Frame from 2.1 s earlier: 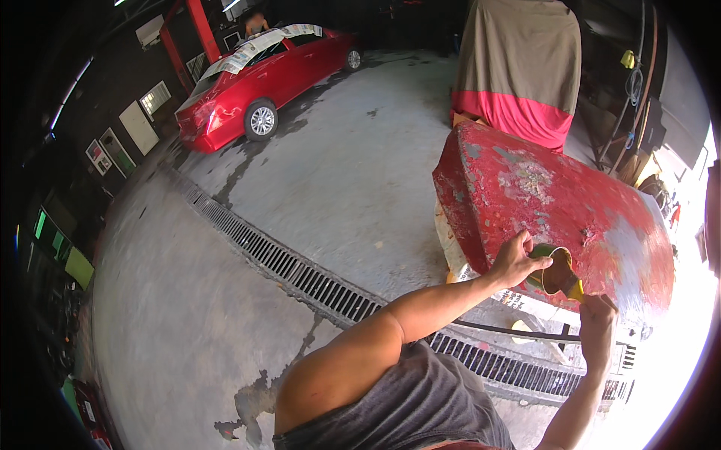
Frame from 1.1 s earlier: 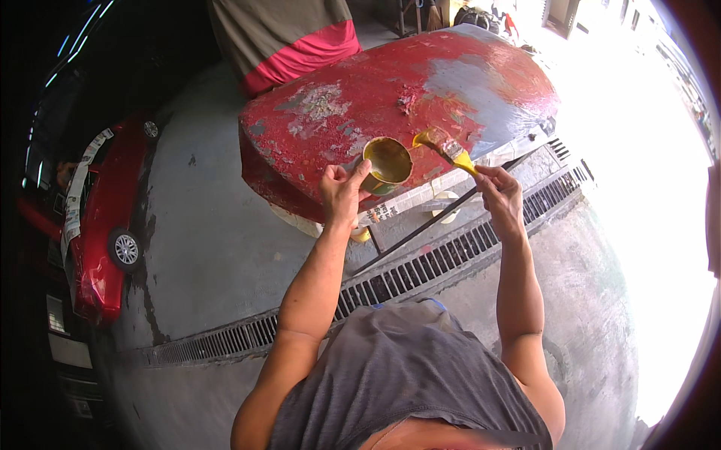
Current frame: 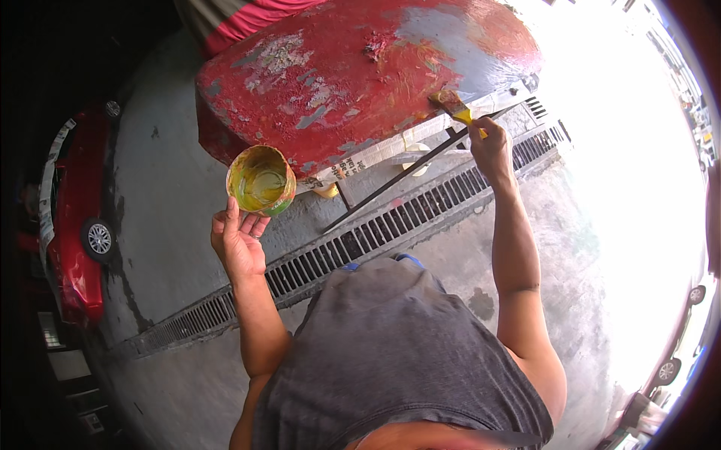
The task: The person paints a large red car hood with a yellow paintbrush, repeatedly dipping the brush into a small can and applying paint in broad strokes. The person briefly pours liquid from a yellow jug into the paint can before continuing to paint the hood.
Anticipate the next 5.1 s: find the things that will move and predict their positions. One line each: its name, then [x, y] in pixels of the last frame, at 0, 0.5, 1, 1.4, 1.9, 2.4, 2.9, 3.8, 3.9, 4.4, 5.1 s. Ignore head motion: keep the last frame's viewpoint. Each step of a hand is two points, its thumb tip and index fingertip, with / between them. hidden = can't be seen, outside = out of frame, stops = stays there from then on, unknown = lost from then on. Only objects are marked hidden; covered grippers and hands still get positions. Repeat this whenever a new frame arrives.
small green paint can: [261, 180] [252, 183] [247, 181] [248, 180] [247, 178] [249, 179] [242, 182] [230, 188] [230, 188] [233, 186] [225, 190]
yellow-handled paintbrush: [460, 112] [452, 119] [466, 80] [428, 104] [456, 55] [481, 100] [471, 103] [470, 94] [471, 92] [455, 134] [378, 139]
right hand: [470, 128]/[472, 125] [472, 137]/[471, 131] [481, 97]/[481, 95] [450, 118]/[449, 116] [469, 64]/[469, 64] [493, 114]/[492, 115] [482, 119]/[482, 118] [480, 121]/[481, 118] [482, 111]/[483, 109] [464, 154]/[466, 152] [397, 155]/[402, 154]

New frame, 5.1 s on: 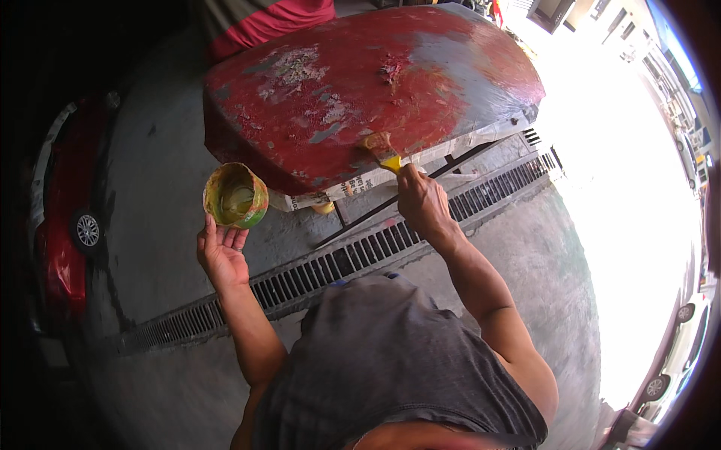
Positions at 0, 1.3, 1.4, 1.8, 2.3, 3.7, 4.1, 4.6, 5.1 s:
small green paint can: [235, 196] [252, 184] [256, 181] [297, 165] [319, 169] [207, 214] [205, 209] [210, 194] [221, 189]
yellow-handled paintbrush: [389, 160] [394, 136] [396, 131] [330, 161] [338, 169] [321, 156] [319, 158] [339, 175] [337, 153]
left hand: [205, 217]/[214, 217] [227, 198]/[223, 211] [230, 196]/[225, 209] [281, 171]/[260, 179] [305, 172]/[283, 179] [191, 231]/[192, 247] [187, 229]/[188, 244] [189, 216]/[190, 230] [193, 213]/[198, 222]
right hand: [406, 176]/[410, 176] [413, 156]/[413, 145] [414, 154]/[414, 142] [361, 180]/[352, 171] [355, 182]/[354, 174] [347, 165]/[333, 161] [350, 168]/[337, 164] [374, 187]/[359, 181] [369, 168]/[354, 160]

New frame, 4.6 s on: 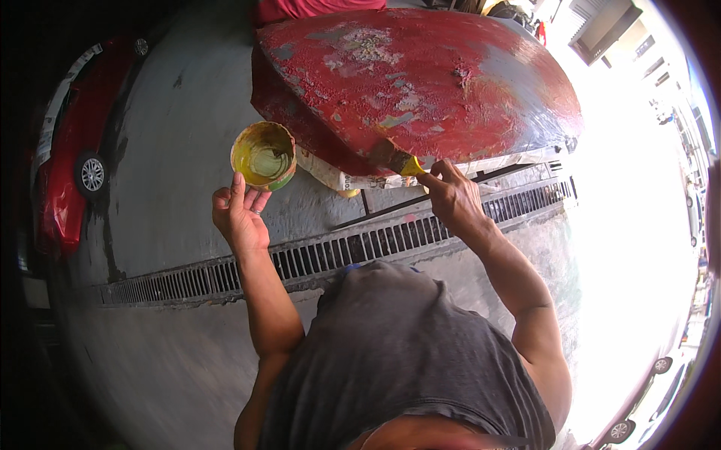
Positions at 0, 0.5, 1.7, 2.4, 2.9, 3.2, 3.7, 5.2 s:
small green paint can: [264, 155] [278, 152] [341, 131] [403, 144] [429, 138] [421, 121] [402, 85] [336, 156]
yellow-handled paintbrush: [407, 164] [407, 143] [482, 119] [432, 154] [441, 150] [446, 136] [507, 77] [475, 52]
left hand: [235, 175]/[231, 191] [243, 172]/[243, 183] [314, 136]/[291, 148] [387, 134]/[363, 129] [424, 137]/[397, 128] [410, 115]/[380, 118] [379, 83]/[353, 96] [319, 175]/[312, 192]
right hand: [439, 184]/[426, 176] [436, 164]/[422, 154] [506, 150]/[501, 138] [461, 173]/[442, 159] [460, 168]/[454, 164] [467, 157]/[459, 153] [522, 97]/[515, 91] [492, 56]/[485, 52]

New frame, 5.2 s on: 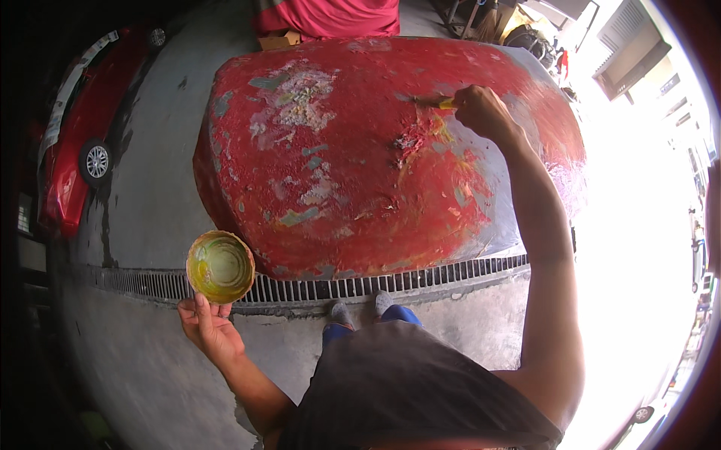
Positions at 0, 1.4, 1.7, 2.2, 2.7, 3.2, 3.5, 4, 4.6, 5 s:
small green paint can: [220, 267] [192, 297] [194, 293] [191, 276] [191, 261] [218, 244] [259, 232] [295, 236] [325, 249] [273, 217]
yellow-handled paintbrush: [443, 103] [472, 74] [409, 94] [448, 117] [478, 162] [443, 233] [378, 264] [312, 246] [347, 247] [364, 213]
left hand: [195, 294]/[197, 301] [171, 329]/[177, 330] [172, 325]/[177, 325] [166, 310]/[171, 303] [164, 290]/[172, 287] [187, 264]/[189, 267] [228, 244]/[211, 250] [262, 246]/[241, 245] [294, 242]/[269, 235] [245, 220]/[223, 226]
right hand: [466, 110]/[458, 103] [478, 77]/[478, 75] [437, 92]/[429, 87] [473, 119]/[464, 112] [493, 179]/[486, 170] [474, 251]/[470, 243] [423, 291]/[416, 269] [363, 272]/[329, 259] [384, 261]/[374, 247] [399, 235]/[395, 221]

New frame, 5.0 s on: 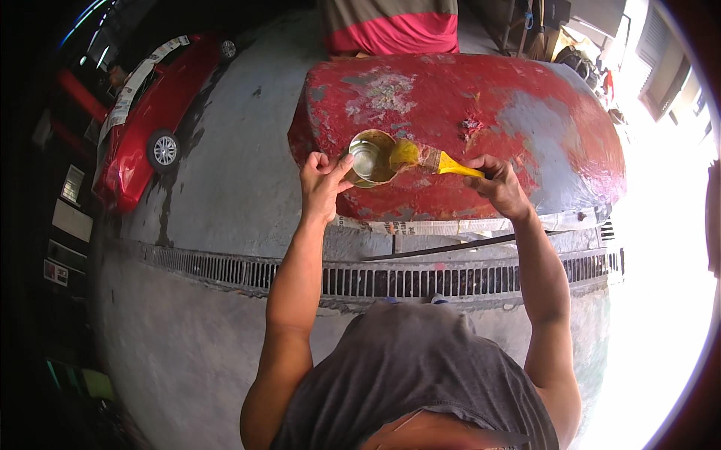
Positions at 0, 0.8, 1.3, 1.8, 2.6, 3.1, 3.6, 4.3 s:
small green paint can: [371, 157] [280, 215] [281, 206] [280, 205] [276, 205] [291, 191] [305, 201] [327, 242]
yellow-handled paintbrush: [440, 162] [433, 177] [398, 189] [398, 194] [452, 171] [408, 187] [482, 205] [451, 186]
left hand: [349, 156]/[327, 162] [259, 225]/[254, 241] [259, 222]/[258, 233] [257, 221]/[256, 232] [250, 219]/[253, 227] [263, 203]/[269, 208] [276, 218]/[277, 224] [301, 267]/[304, 273]
right hand: [467, 181]/[464, 170] [457, 192]/[446, 187] [426, 197]/[414, 190] [425, 218]/[415, 204] [467, 198]/[459, 182] [427, 218]/[418, 197] [492, 236]/[488, 216] [473, 208]/[463, 196]

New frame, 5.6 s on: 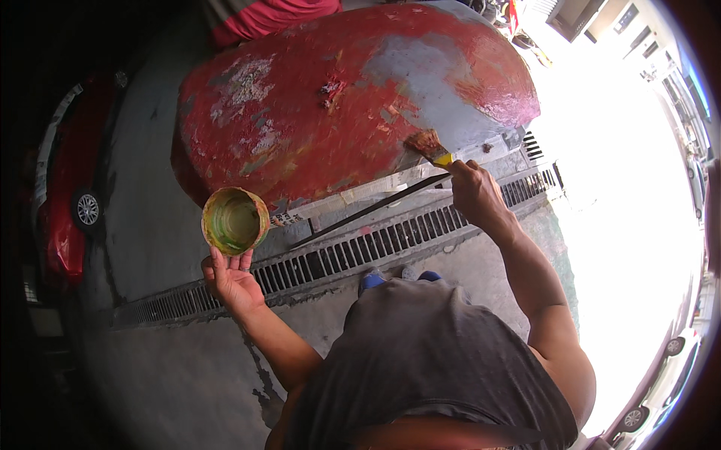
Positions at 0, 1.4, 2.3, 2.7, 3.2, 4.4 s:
small green paint can: [235, 220] [321, 176] [492, 96] [511, 97] [519, 101] [464, 74]
yellow-handled paintbrush: [439, 155] [471, 112] [559, 109] [543, 100] [526, 107] [487, 62]
left hand: [210, 250]/[218, 250] [299, 203]/[295, 204] [485, 95]/[468, 103] [503, 94]/[487, 97] [516, 100]/[503, 96] [451, 76]/[439, 95]
right hand: [456, 171]/[446, 159] [488, 136]/[482, 120] [571, 127]/[568, 114] [558, 120]/[552, 109] [544, 123]/[539, 122] [505, 78]/[495, 70]

